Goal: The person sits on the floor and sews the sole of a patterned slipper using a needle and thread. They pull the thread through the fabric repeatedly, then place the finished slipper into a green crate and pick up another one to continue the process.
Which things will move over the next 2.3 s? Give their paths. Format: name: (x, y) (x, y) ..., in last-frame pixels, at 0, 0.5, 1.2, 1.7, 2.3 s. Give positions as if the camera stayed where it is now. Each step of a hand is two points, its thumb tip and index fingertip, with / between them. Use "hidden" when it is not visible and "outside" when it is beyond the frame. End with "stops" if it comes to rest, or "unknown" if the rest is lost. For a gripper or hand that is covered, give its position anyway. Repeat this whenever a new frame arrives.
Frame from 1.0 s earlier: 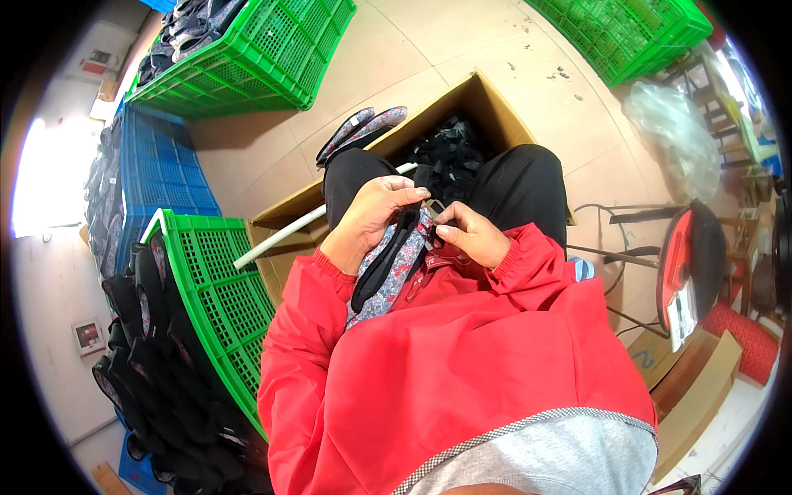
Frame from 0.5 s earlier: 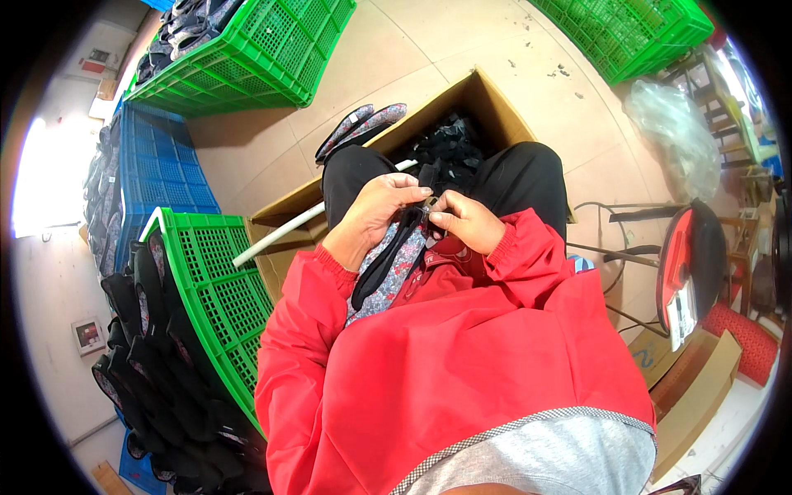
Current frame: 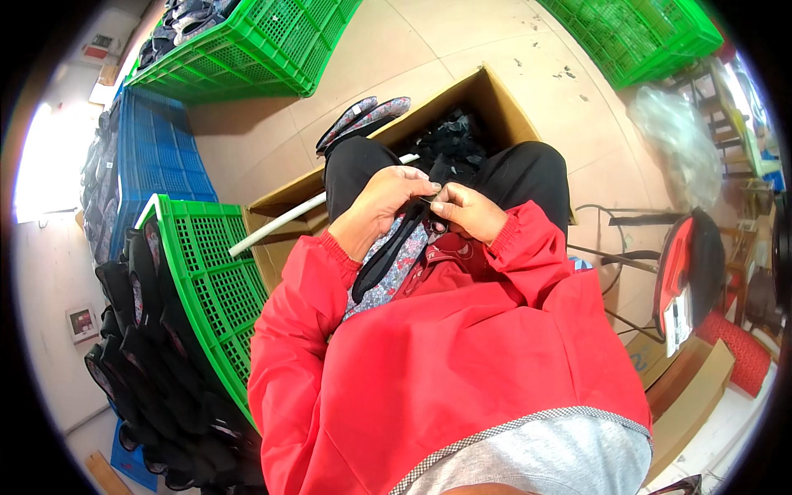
sewing needle with thread: (431, 200) (433, 199) (433, 200) (448, 182) (449, 200)
left hand: (432, 184)/(430, 185) (435, 186)/(433, 186) (436, 187)/(433, 187) (424, 155)/(421, 160) (397, 167)/(397, 160)
right hand: (432, 205)/(437, 210) (435, 205)/(439, 210) (435, 204)/(440, 211) (454, 187)/(455, 196) (458, 203)/(452, 209)

